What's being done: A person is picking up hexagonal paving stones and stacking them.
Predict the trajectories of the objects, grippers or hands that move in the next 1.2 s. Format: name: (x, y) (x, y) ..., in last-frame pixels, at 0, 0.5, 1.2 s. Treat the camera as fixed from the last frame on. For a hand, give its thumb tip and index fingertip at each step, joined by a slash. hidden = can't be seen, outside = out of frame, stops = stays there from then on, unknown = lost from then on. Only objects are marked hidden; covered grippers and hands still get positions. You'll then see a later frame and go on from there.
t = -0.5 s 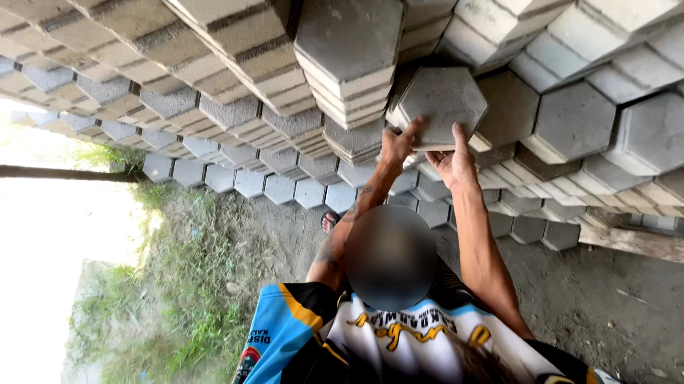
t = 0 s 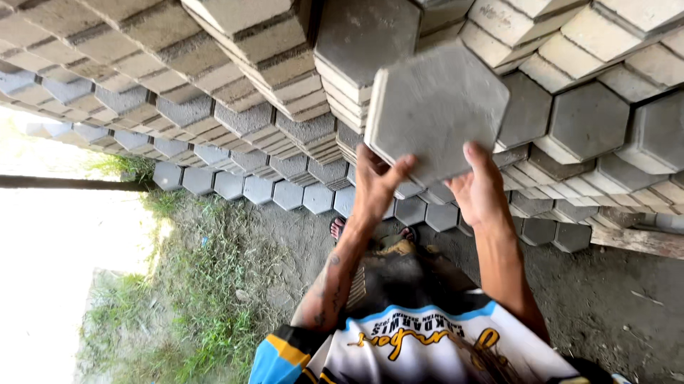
gray hexagonal paving stone: (439, 113) (378, 60) (368, 7)
left hand: (419, 153)/(388, 141) (380, 134)/(298, 100) (376, 77)/(319, 44)
right hand: (470, 139)/(460, 135) (375, 123)/(422, 71) (369, 72)/(413, 19)

